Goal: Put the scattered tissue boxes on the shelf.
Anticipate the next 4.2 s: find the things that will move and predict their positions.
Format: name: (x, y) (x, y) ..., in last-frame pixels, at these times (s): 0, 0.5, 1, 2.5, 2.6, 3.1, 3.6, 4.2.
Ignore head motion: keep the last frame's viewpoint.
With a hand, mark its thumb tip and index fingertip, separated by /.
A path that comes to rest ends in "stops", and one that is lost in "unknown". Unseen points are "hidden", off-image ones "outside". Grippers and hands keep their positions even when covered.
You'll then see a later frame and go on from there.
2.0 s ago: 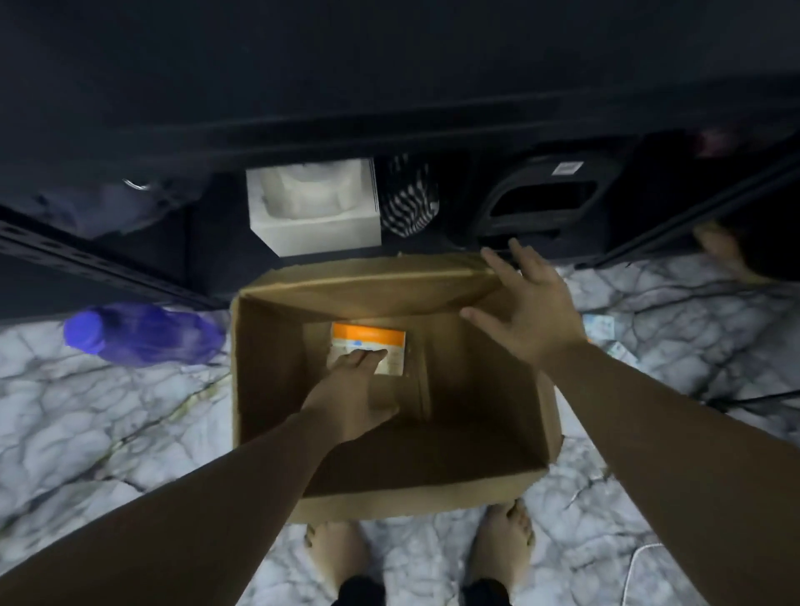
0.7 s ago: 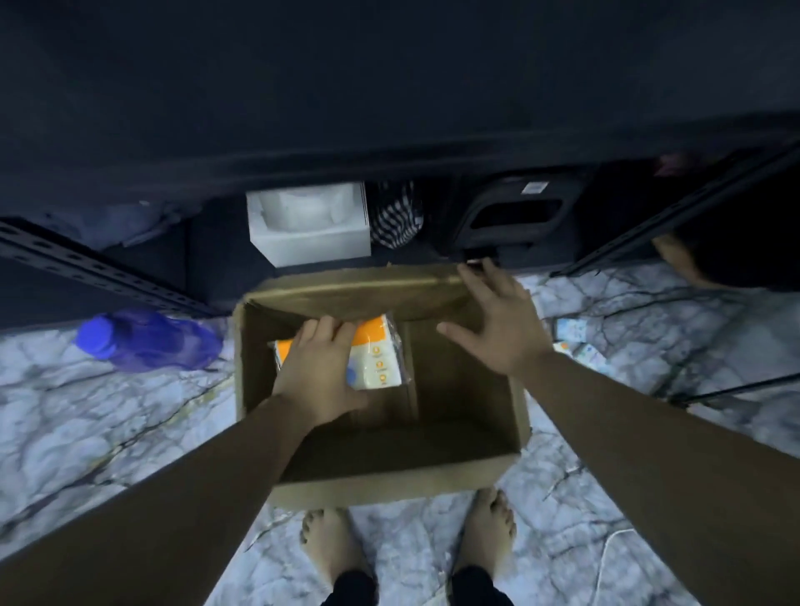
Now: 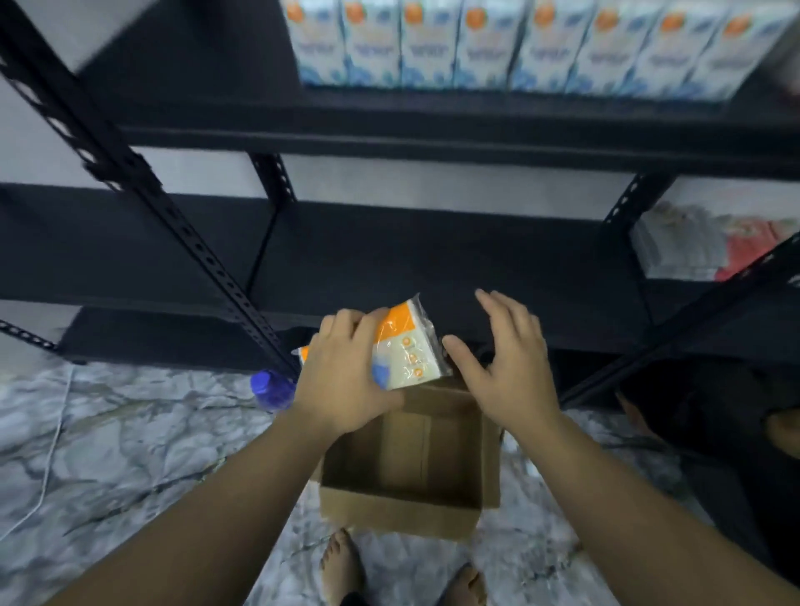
orange and white flat wipes pack: (378, 350) (281, 193) (199, 34) (230, 17) (234, 7) outside outside outside
left hand: (405, 392)/(384, 311) (311, 244)/(272, 131) (208, 84)/outside (271, 17)/outside (277, 5)/outside outside outside outside
right hand: (453, 335)/(480, 290) (410, 101)/(455, 26) (345, 25)/outside (352, 36)/outside (352, 37)/outside (355, 44)/outside (355, 44)/outside (352, 38)/outside

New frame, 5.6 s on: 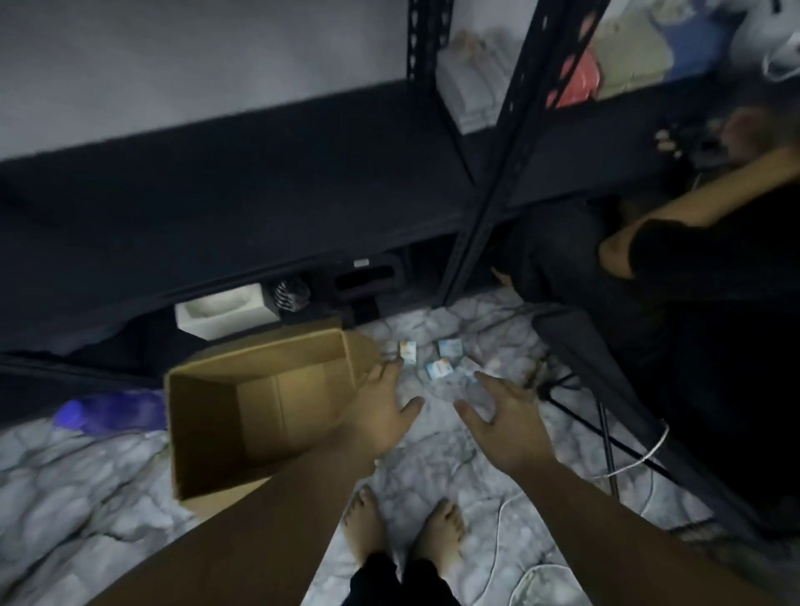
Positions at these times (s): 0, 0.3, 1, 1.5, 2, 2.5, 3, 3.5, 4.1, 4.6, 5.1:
small blue and white tissue pack: (439, 369) (439, 369) (444, 367) (446, 372) (363, 412) outside hidden hidden hidden hidden outside
small blue and white tissue pack: (469, 369) (469, 369) (467, 367) (486, 374) (464, 404) (82, 313) hidden hidden hidden outside outside
left hand: (419, 396)/(399, 361) (433, 397)/(414, 373) (443, 379)/(433, 359) (445, 385)/(436, 371) (375, 432)/(351, 394) (33, 404)/outside unknown
right hand: (456, 398)/(475, 374) (456, 395)/(473, 380) (466, 377)/(476, 365) (475, 385)/(492, 376) (445, 428)/(474, 401) (109, 378)/(137, 282) unknown

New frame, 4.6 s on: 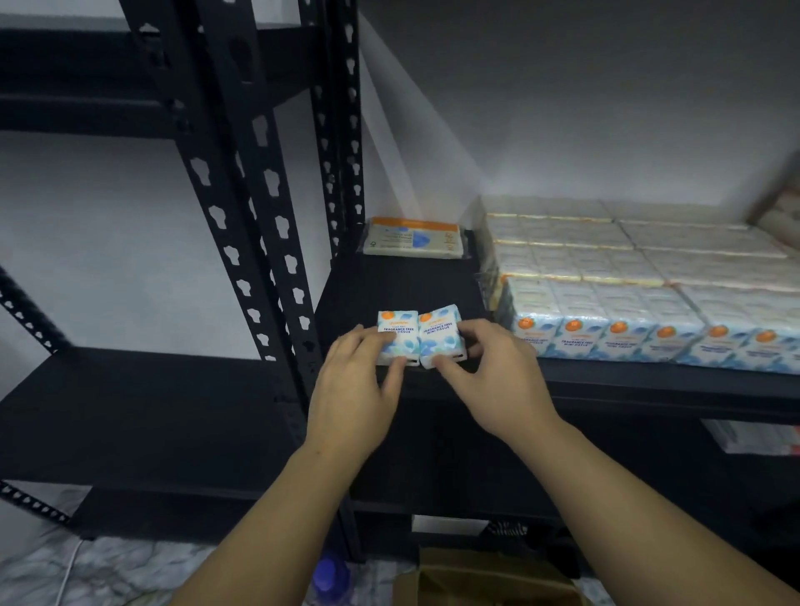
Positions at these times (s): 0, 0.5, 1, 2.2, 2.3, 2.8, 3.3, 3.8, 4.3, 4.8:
small blue and white tissue pack: (398, 337) (398, 298) (401, 270) stops
small blue and white tissue pack: (440, 335) (433, 302) (431, 273) stops
left hand: (399, 362)/(388, 335) (405, 315)/(391, 296) (402, 282)/(392, 266) (403, 292)/(382, 259) (401, 306)/(375, 272) (429, 411)/(404, 363) outside outside outside outside
right hand: (438, 356)/(454, 322) (435, 316)/(443, 298) (434, 283)/(441, 267) (429, 294)/(440, 277) (427, 305)/(442, 292) (473, 430)/(471, 383) outside outside outside outside

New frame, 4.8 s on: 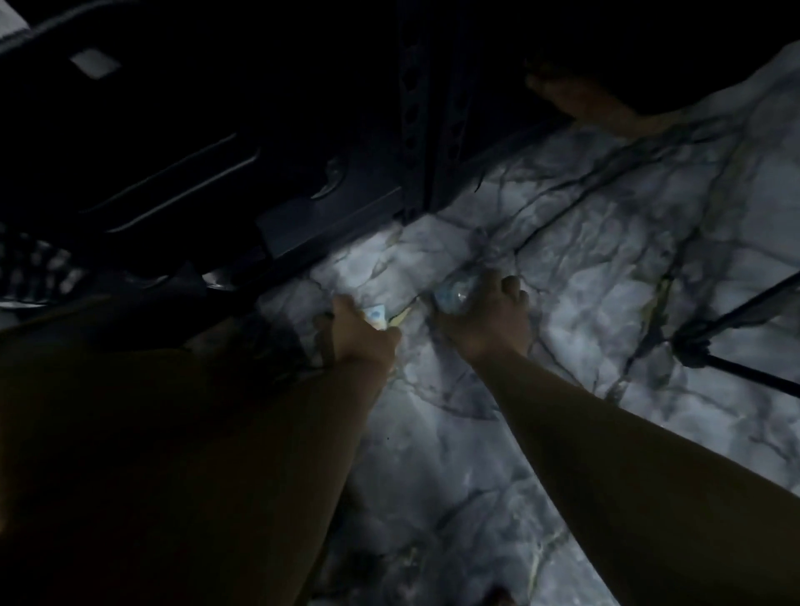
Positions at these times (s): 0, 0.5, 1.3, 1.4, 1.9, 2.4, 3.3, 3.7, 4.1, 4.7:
small blue and white tissue pack: (372, 317) (402, 326) hidden hidden hidden hidden hidden hidden hidden hidden
small blue and white tissue pack: (458, 292) (639, 353) hidden hidden hidden hidden hidden hidden hidden hidden
left hand: (413, 327)/(355, 303) (447, 364)/(373, 294) unknown
right hand: (425, 303)/(483, 275) (520, 383)/(591, 269) unknown

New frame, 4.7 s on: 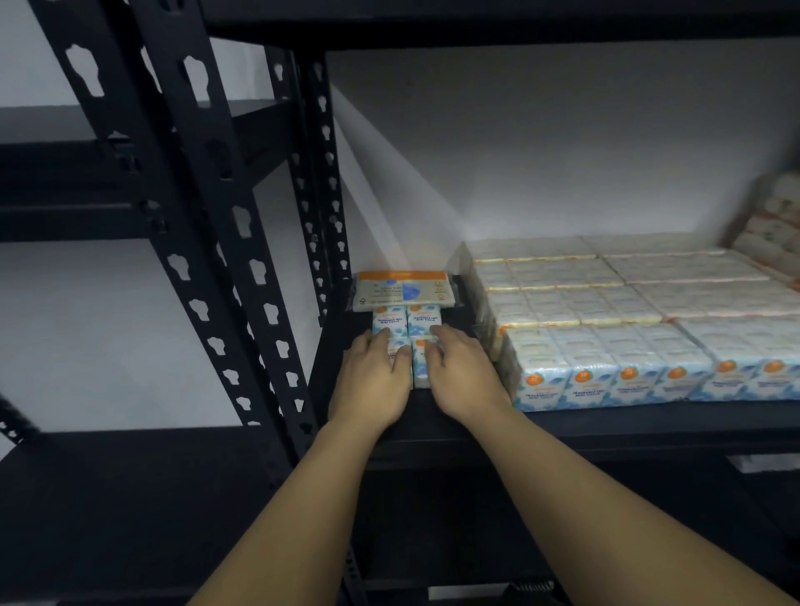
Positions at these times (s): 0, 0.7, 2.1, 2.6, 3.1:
left hand: (400, 345)/(388, 327) (396, 348)/(384, 327) (396, 372)/(387, 337) (401, 371)/(383, 331) (406, 396)/(381, 346)
right hand: (432, 343)/(431, 329) (429, 346)/(437, 324) (425, 376)/(437, 345) (422, 374)/(437, 341) (434, 384)/(442, 339)

